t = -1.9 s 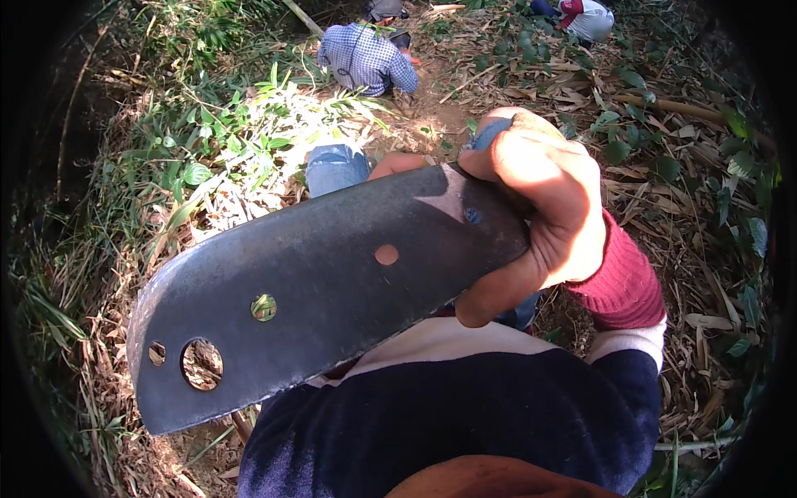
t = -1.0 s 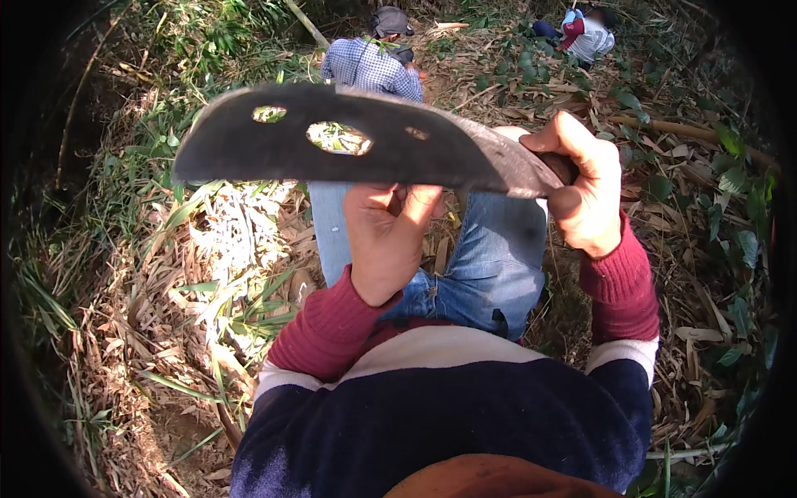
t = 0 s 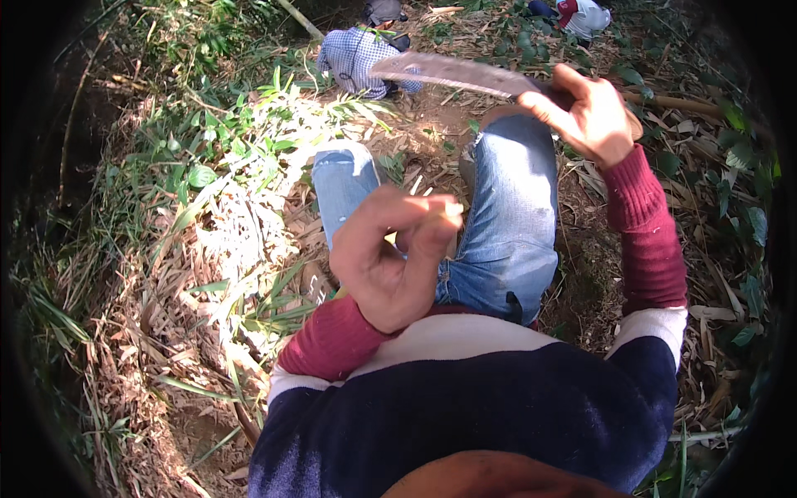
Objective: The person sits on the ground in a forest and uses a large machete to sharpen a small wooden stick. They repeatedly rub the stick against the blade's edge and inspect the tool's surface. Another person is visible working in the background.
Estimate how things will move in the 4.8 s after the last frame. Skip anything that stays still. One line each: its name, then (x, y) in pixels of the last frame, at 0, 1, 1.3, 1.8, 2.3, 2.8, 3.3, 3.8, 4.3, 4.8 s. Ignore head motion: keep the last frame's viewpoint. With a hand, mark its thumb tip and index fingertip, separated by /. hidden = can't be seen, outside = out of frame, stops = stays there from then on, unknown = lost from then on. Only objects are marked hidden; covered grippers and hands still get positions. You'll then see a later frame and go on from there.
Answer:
machete with holes in blade: (479, 78) (404, 243) (398, 244) (518, 41) (371, 137) (381, 259) (385, 265) (424, 89) (376, 114) (353, 226)
thin bamboo stick: (451, 209) (454, 154) (443, 148) (424, 139) (435, 145) (446, 151) (456, 157) (442, 184) (431, 243) hidden
left hand: (445, 205)/(431, 194) (448, 180)/(465, 169) (458, 182)/(479, 173) (420, 160)/(432, 154) (420, 153)/(442, 133) (442, 147)/(515, 163) (455, 151)/(513, 168) (430, 182)/(434, 163) (418, 155)/(436, 143) (438, 167)/(460, 158)
right hand: (531, 113)/(568, 107) (510, 295)/(523, 153) (509, 295)/(514, 157) (572, 80)/(572, 114) (551, 207)/(552, 137) (495, 319)/(517, 158) (499, 316)/(511, 163) (498, 135)/(540, 108) (536, 192)/(537, 124) (456, 291)/(491, 149)

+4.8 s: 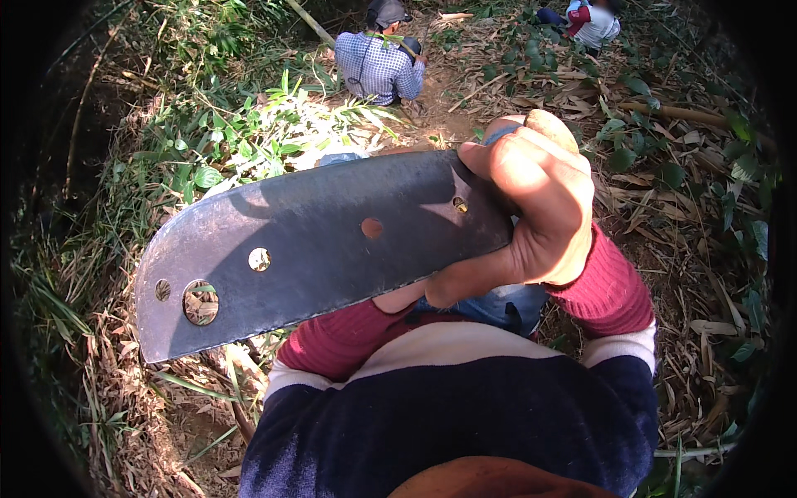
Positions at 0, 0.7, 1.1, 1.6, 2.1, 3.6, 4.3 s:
machete with holes in blade: (346, 239) (381, 177) (488, 41) (377, 223) (370, 214) (368, 217) (577, 29)
thin bamboo stick: hidden hidden (418, 219) (424, 285) (433, 278) (424, 277) (425, 215)
left hand: (434, 180)/(457, 171) (407, 182)/(440, 181) (401, 163)/(427, 133) (412, 159)/(447, 127) (419, 169)/(450, 135) (438, 178)/(457, 139) (400, 158)/(433, 118)
right hand: (449, 304)/(485, 163) (470, 187)/(510, 108) (565, 114)/(577, 106) (476, 279)/(507, 148) (451, 267)/(505, 162) (454, 263)/(499, 158) (632, 77)/(604, 92)

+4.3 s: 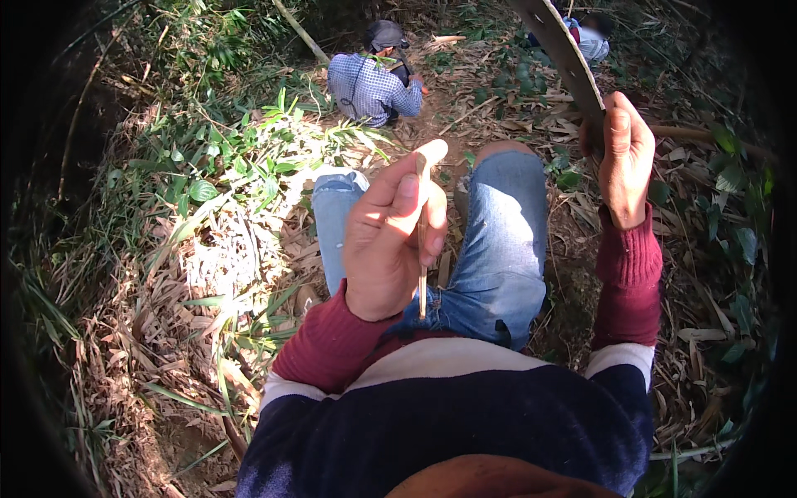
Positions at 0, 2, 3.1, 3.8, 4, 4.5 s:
machete with holes in blade: (567, 60) (375, 256) (385, 265) (427, 108) (466, 69) (389, 228)
thin bamboo stick: (423, 234) hidden (445, 164) (447, 178) (436, 165) (449, 154)
left hand: (402, 181)/(433, 145) (426, 174)/(483, 154) (430, 172)/(472, 159) (439, 207)/(444, 166) (430, 190)/(429, 146) (448, 209)/(463, 178)
right hand: (616, 105)/(590, 119) (476, 313)/(498, 171) (480, 318)/(500, 171) (489, 156)/(539, 123) (532, 135)/(560, 128) (473, 289)/(507, 169)

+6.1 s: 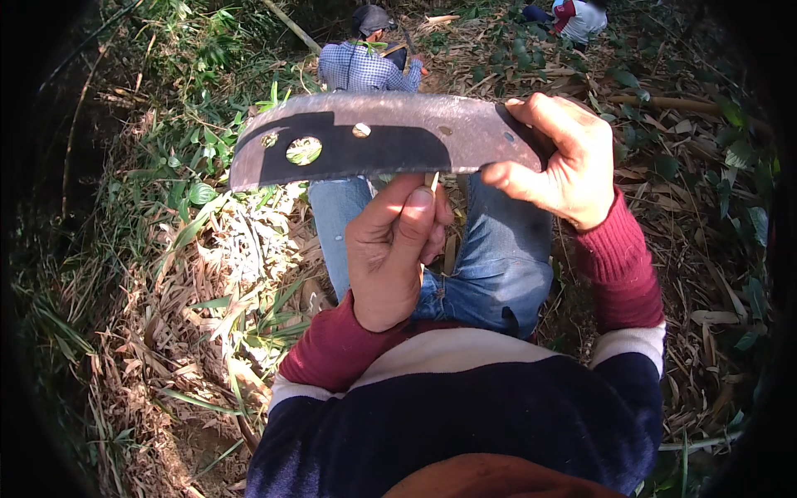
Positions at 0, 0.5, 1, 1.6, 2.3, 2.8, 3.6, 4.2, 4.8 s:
machete with holes in blade: (401, 134) (384, 209) (379, 244) (423, 69) (364, 260) (369, 228) (372, 215) (371, 193) (364, 214)
thin bamboo stick: (435, 184) (439, 167) (444, 149) (432, 223) (431, 257) (430, 278) (426, 272) (415, 265) hidden
left hand: (424, 201)/(431, 150) (402, 187)/(413, 149) (448, 194)/(469, 144) (440, 195)/(426, 144) (410, 138)/(497, 153) (385, 170)/(444, 138) (388, 190)/(423, 136) (394, 193)/(413, 160) (384, 175)/(412, 130)
right hand: (483, 175)/(536, 128) (499, 268)/(529, 138) (475, 279)/(506, 150) (527, 144)/(547, 121) (452, 310)/(488, 176) (458, 280)/(490, 154) (446, 261)/(486, 148) (450, 252)/(484, 138) (444, 264)/(476, 146)

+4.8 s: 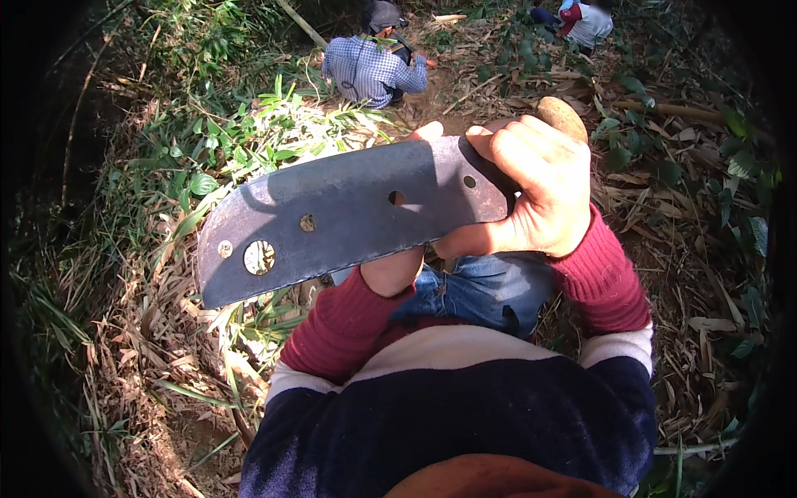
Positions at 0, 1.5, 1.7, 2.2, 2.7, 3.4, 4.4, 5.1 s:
machete with holes in blade: (371, 208) (490, 46) (362, 183) (367, 256) (391, 151) (607, 152) hidden hidden
thin bamboo stick: hidden (422, 223) (426, 262) (438, 158) (421, 265) (435, 216) (390, 222) (443, 146)
forked bamboo piece with hole: hidden hidden hidden hidden hidden (415, 211) (415, 211) (378, 250)
left hand: (392, 169)/(420, 126) (382, 146)/(424, 116) (386, 182)/(416, 146) (447, 172)/(482, 166) (415, 187)/(430, 181) (387, 141)/(405, 117) (304, 178)/(313, 173) (381, 245)/(375, 226)
right hand: (450, 261)/(486, 144) (551, 119)/(546, 118) (526, 261)/(531, 138) (463, 320)/(496, 165) (480, 224)/(530, 122) (599, 186)/(604, 193) (543, 238)/(545, 229) (447, 189)/(428, 187)

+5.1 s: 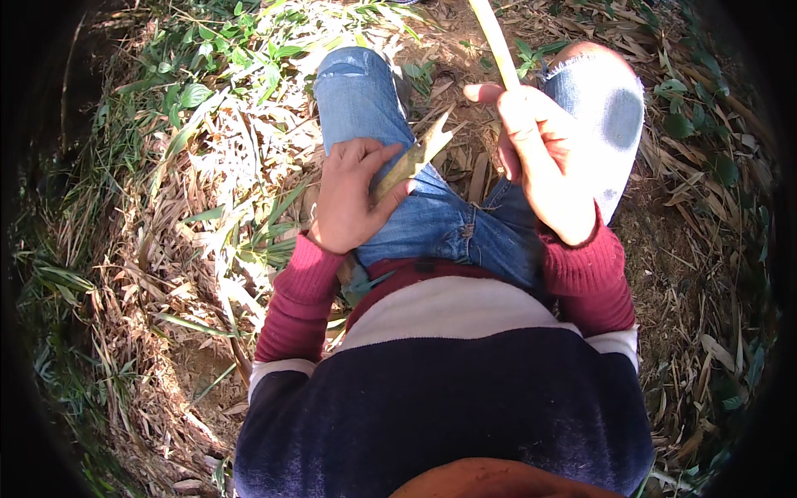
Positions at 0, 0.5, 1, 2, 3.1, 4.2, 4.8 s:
thin bamboo stick: (501, 52) (479, 68) (439, 88) (499, 162) (547, 117) (473, 204) (493, 153)
forked bamboo piece with hole: (392, 178) (356, 145) (401, 150) (375, 189) (481, 173) (357, 212) (311, 161)
left hand: (398, 166)/(391, 141) (368, 116)/(375, 94) (352, 85)/(427, 74) (394, 192)/(405, 95) (489, 213)/(486, 133) (416, 236)/(403, 151) (427, 171)/(370, 131)
right hand: (499, 112)/(472, 103) (495, 104)/(463, 96) (459, 127)/(444, 112) (495, 144)/(493, 130) (533, 158)/(514, 113) (494, 207)/(462, 197) (486, 168)/(484, 117)

